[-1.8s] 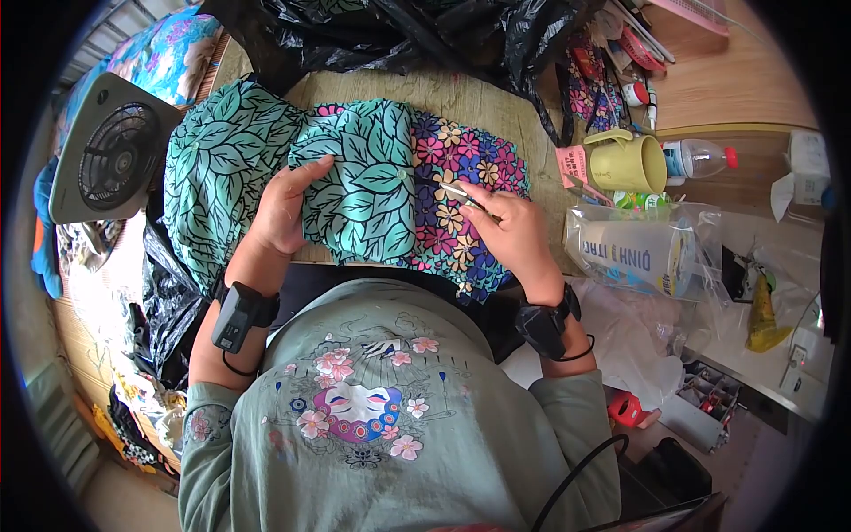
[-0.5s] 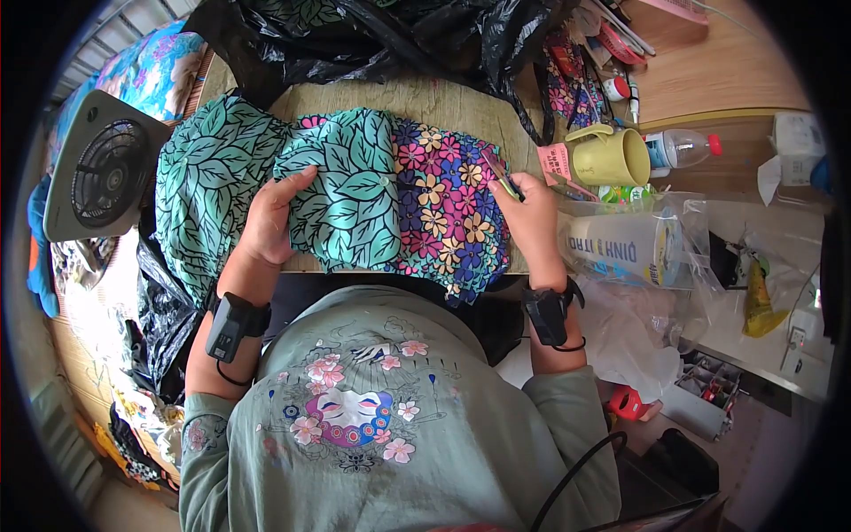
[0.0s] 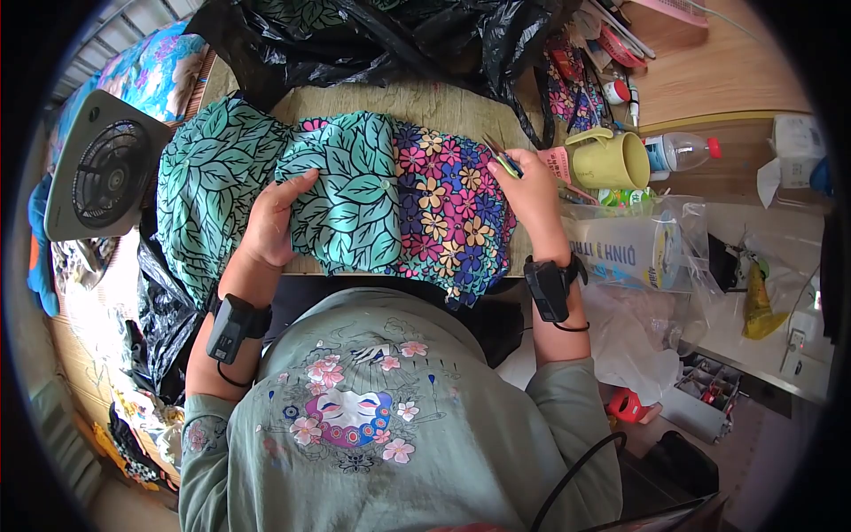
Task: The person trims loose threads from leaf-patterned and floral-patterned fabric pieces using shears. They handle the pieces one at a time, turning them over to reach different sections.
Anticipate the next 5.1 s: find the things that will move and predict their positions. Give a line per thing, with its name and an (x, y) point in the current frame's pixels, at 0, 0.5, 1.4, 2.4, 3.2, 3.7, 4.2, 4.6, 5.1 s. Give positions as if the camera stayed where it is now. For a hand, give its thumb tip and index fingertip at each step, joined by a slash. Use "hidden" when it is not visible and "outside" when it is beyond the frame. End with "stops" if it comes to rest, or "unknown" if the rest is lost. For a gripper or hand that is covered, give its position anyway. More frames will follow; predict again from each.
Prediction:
small thread shears: (503, 158) (496, 152) (490, 148) (350, 141) (450, 204) stops
leaf and floral fabric piece: (452, 213) (452, 213) (453, 210) (360, 238) (349, 196) stops
right hand: (491, 161)/(504, 156) (483, 159)/(496, 156) (481, 157)/(493, 154) (331, 156)/(347, 158) (451, 219)/(448, 186) stops

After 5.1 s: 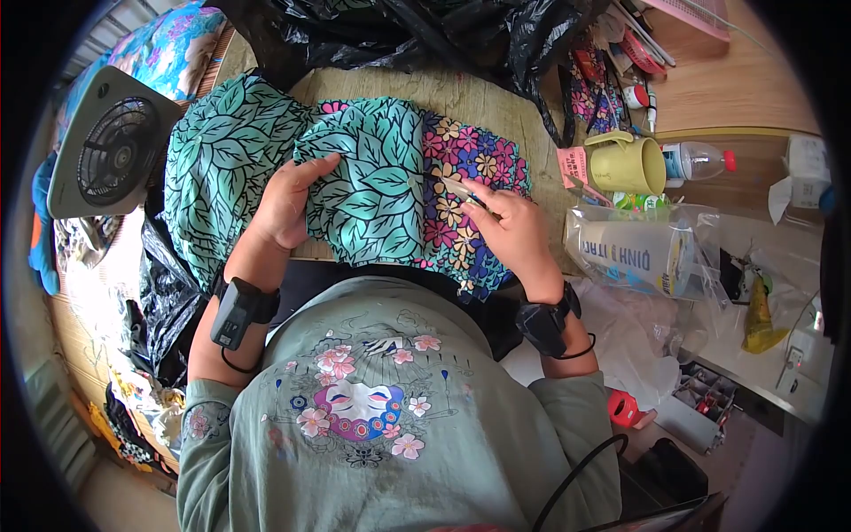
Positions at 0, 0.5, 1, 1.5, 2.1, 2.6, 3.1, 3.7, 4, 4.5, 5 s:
small thread shears: (471, 197) (477, 181) (531, 174) (526, 149) (522, 143) (513, 139) (492, 131) (485, 127) (491, 131) (512, 147) (379, 120)
leaf and floral fabric piece: (464, 213) (464, 213) (474, 205) (474, 205) (474, 204) (475, 205) (476, 203) (476, 202) (476, 202) (474, 203) (374, 202)
right hand: (467, 208)/(467, 179) (476, 194)/(479, 169) (517, 178)/(523, 169) (517, 151)/(525, 146) (510, 146)/(522, 146) (499, 147)/(511, 143) (485, 141)/(496, 138) (478, 136)/(491, 132) (481, 140)/(496, 138) (490, 151)/(495, 159) (347, 136)/(351, 114)

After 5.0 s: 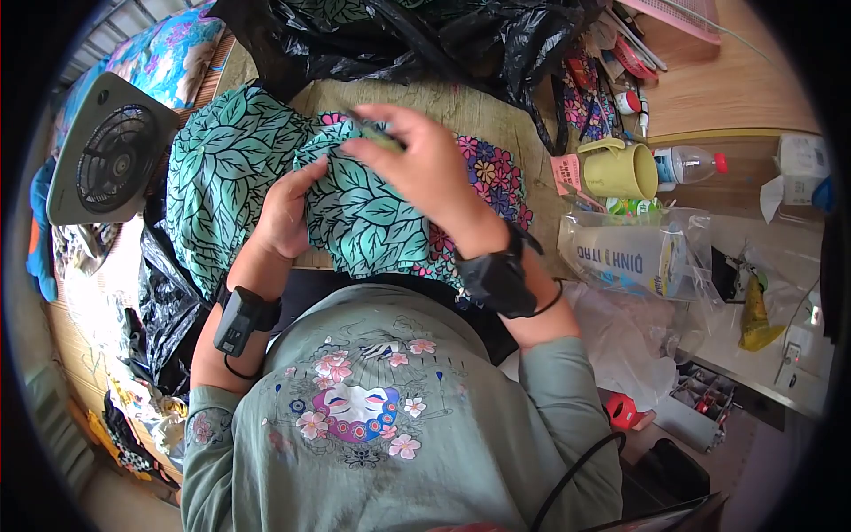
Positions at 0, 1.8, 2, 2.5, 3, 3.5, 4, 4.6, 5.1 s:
small thread shears: (376, 133) (518, 151) (528, 152) (492, 118) (415, 139) (466, 205) (463, 206) (528, 171) (519, 160)
leaf and floral fabric piece: (372, 213) (370, 192) (369, 191) (369, 192) hidden hidden hidden hidden hidden
leaf and floral fabric piece: (489, 186) (474, 214) (474, 211) (466, 204) (373, 200) (373, 193) stops
left hand: (320, 162)/(351, 158) (333, 165)/(353, 160) (330, 165)/(351, 162) (334, 163)/(357, 161) (323, 164)/(351, 162) (341, 171)/(353, 165) stops
right hand: (345, 148)/(349, 127) (508, 154)/(519, 154) (512, 151)/(521, 154) (467, 130)/(471, 118) (385, 151)/(394, 124) (467, 219)/(466, 187) (464, 218)/(459, 193) (514, 171)/(525, 165) (506, 164)/(516, 160)

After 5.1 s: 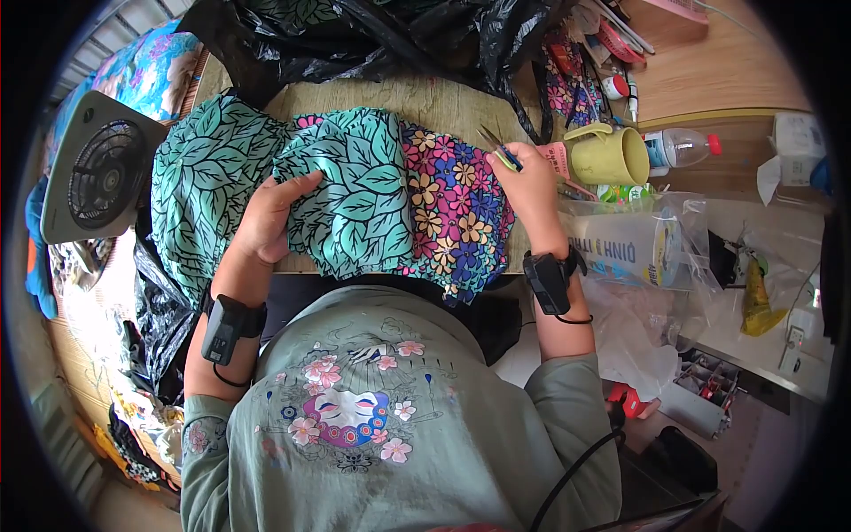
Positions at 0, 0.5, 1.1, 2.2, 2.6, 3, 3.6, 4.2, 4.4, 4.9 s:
small thread shears: (503, 152) (507, 177) (497, 176) (391, 203) (337, 206) (353, 197) (377, 180) (424, 206) (492, 186) (514, 155)
leaf and floral fabric piece: (457, 210) (457, 211) (452, 211) (342, 197) (335, 177) (330, 191) (322, 204) hidden hidden hidden
leaf and floral fabric piece: hidden hidden hidden (449, 191) (449, 191) (449, 191) (358, 163) (345, 199) stops
leaf and floral fabric piece: hidden hidden hidden hidden hidden hidden (460, 190) (460, 190) (460, 190) (457, 214)
right hand: (489, 156)/(500, 152) (495, 181)/(502, 180) (485, 180)/(490, 178) (368, 224)/(381, 198) (321, 228)/(343, 195) (341, 206)/(353, 190) (350, 197)/(351, 193) (400, 220)/(404, 193) (470, 188)/(471, 173) (501, 160)/(514, 159)

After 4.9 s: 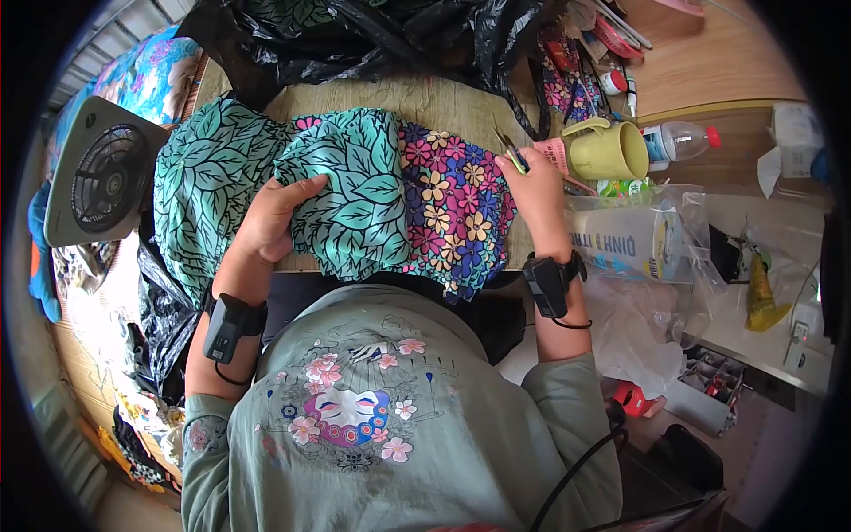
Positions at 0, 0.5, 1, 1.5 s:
small thread shears: (512, 152) (510, 152) (295, 156) (442, 170)
leaf and floral fabric piece: (455, 210) (451, 208) (337, 230) (345, 195)
right hand: (499, 157)/(513, 156) (487, 150)/(499, 148) (286, 169)/(299, 155) (426, 184)/(434, 149)

